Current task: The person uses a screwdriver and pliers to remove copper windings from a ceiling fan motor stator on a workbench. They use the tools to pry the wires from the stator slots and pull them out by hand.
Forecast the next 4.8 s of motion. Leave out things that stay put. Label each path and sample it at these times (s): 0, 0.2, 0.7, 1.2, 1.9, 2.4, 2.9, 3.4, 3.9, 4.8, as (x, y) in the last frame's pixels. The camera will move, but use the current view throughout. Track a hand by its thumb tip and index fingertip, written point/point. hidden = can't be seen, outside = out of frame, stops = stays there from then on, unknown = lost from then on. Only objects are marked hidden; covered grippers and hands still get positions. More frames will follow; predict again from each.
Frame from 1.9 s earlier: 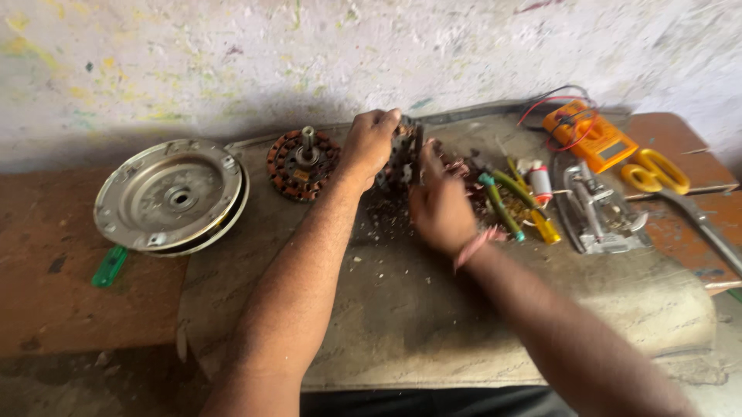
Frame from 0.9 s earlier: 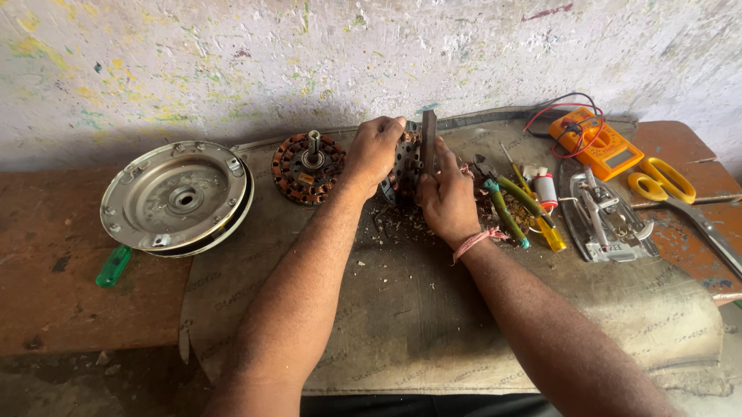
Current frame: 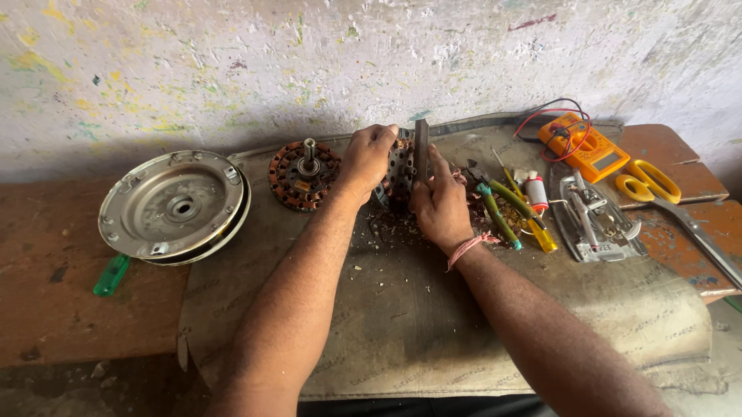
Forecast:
flat dark metal blade: (421, 158) (420, 159) (455, 154) (421, 160) (423, 159) (411, 177) (423, 162) (418, 172) (427, 162) (432, 164)
right hand: (421, 187)/(435, 146) (418, 190)/(431, 145) (447, 187)/(459, 148) (420, 191)/(432, 147) (425, 189)/(436, 146) (415, 208)/(426, 161) (426, 191)/(439, 148) (415, 202)/(425, 156) (429, 193)/(443, 150) (434, 191)/(447, 151)

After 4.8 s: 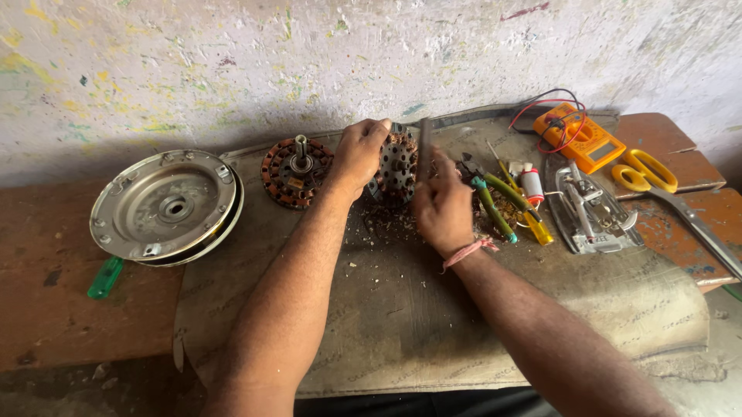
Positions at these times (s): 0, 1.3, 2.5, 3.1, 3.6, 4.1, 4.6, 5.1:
grey slotted fan stator with cut copper windings: (394, 166) (380, 174) (384, 179) (386, 181) (384, 183) (385, 181) (385, 175) (384, 174)
flat dark metal blade: (423, 158) (396, 210) stops
green-handled cutting pliers: (492, 195) (472, 180) (430, 227) (410, 231) (407, 227) (417, 216) (419, 195) (415, 187)
left hand: (387, 122)/(392, 134) (359, 139)/(379, 127) (380, 142)/(387, 137) (383, 147)/(389, 143) (384, 148)/(390, 145) (383, 147)/(390, 143) (374, 137)/(381, 135) (372, 136)/(380, 141)
right hand: (427, 185)/(439, 144) (457, 170)/(471, 162) (433, 250)/(418, 240) (423, 245)/(392, 236) (419, 239)/(388, 231) (417, 241)/(424, 239) (425, 213)/(434, 218) (415, 200)/(426, 218)

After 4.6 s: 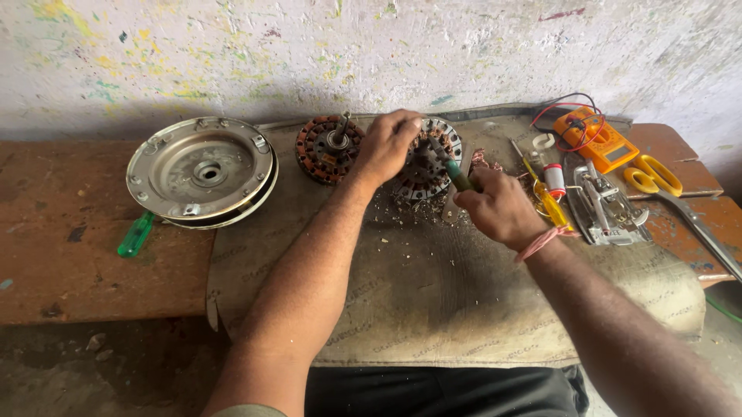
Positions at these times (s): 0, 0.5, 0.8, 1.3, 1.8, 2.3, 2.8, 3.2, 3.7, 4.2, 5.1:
flat dark metal blade: (453, 197) (453, 197) (453, 197) (453, 197) (453, 197) (453, 197) (453, 197) (453, 197) (453, 197) (469, 186) (470, 147)
green-handled cutting pliers: (459, 180) (457, 171) (452, 173) (464, 172) (465, 169) (460, 175) (463, 175) (465, 175) (524, 180) (531, 185) (531, 185)
left hand: (419, 122)/(422, 122) (416, 120)/(419, 127) (413, 119)/(417, 126) (415, 120)/(419, 124) (417, 121)/(422, 119) (416, 121)/(422, 120) (416, 121)/(421, 124) (417, 122)/(424, 122) (421, 123)/(424, 123) (422, 127)/(424, 124) (425, 132)/(435, 108)
right hand: (463, 197)/(469, 203) (456, 184)/(463, 202) (451, 177)/(454, 195) (462, 191)/(476, 187) (475, 183)/(488, 164) (460, 181)/(457, 197) (452, 195)/(461, 209) (464, 190)/(482, 192) (514, 184)/(535, 172) (446, 200)/(472, 187) (462, 179)/(469, 160)

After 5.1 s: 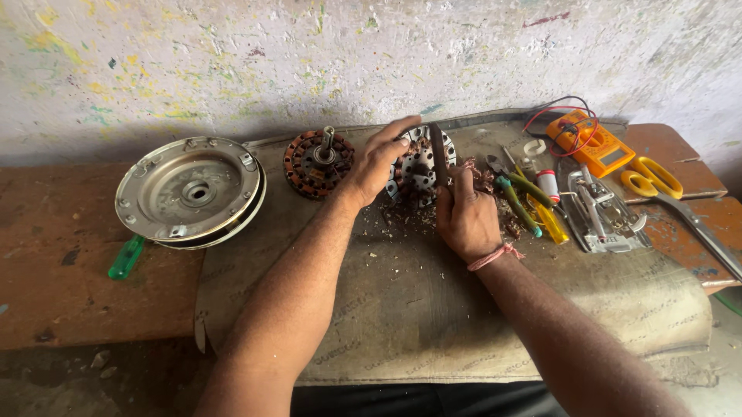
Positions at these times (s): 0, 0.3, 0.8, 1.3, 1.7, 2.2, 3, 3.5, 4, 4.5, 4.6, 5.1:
flat dark metal blade: (439, 161) (437, 165) (436, 168) (437, 177) (434, 159) (434, 187) (434, 164) (449, 175) (437, 162) (436, 178) (452, 167) (443, 156)
left hand: (405, 144)/(416, 119) (405, 136)/(416, 124) (404, 129)/(406, 113) (404, 125)/(411, 120) (405, 128)/(413, 126) (409, 122)/(414, 125) (409, 126)/(416, 126) (412, 123)/(415, 129) (410, 127)/(410, 126) (406, 130)/(413, 120) stops
right hand: (444, 190)/(450, 171) (439, 195)/(450, 152) (443, 205)/(449, 153) (446, 210)/(448, 164) (437, 195)/(449, 147) (440, 214)/(443, 170) (435, 198)/(450, 149) (447, 207)/(460, 157) (437, 195)/(452, 142) (443, 213)/(448, 165) (452, 201)/(465, 157) (443, 187)/(458, 141)

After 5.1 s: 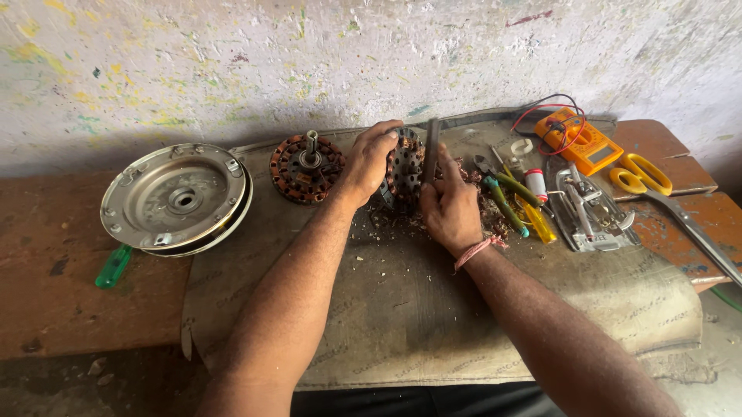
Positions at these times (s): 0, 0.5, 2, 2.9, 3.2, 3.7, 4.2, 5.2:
flat dark metal blade: (430, 158) (415, 179) (422, 164) (421, 171) (438, 174) (429, 167) (415, 200) (437, 191)
right hand: (430, 189)/(445, 142) (428, 213)/(431, 164) (420, 195)/(431, 150) (423, 205)/(430, 157) (437, 206)/(450, 162) (427, 199)/(441, 157) (424, 230)/(425, 184) (513, 228)/(533, 205)

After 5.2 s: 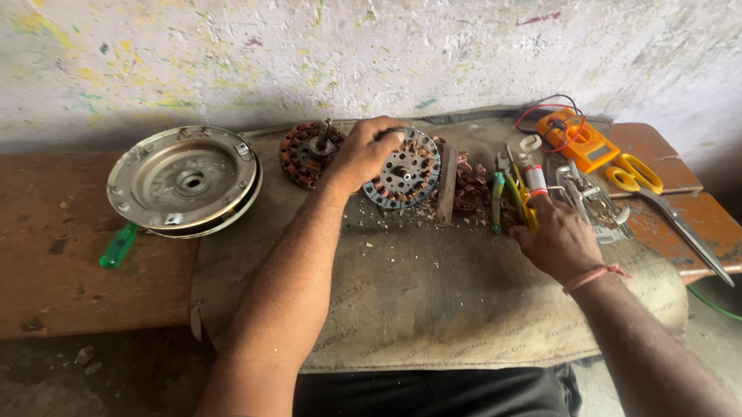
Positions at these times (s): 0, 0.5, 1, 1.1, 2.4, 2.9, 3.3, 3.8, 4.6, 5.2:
yellow-handled screwdriver: (523, 192) (557, 127) (488, 98) (487, 96) (448, 90) (475, 100) (472, 99) (478, 88) (500, 117) (472, 88)
right hand: (516, 225)/(535, 203) (600, 127)/(617, 120) (532, 59)/(541, 45) (528, 55)/(537, 44) (442, 53)/(466, 39) (499, 62)/(529, 36) (487, 53)/(523, 31) (477, 41)/(515, 27) (532, 96)/(558, 81) (485, 52)/(502, 32)

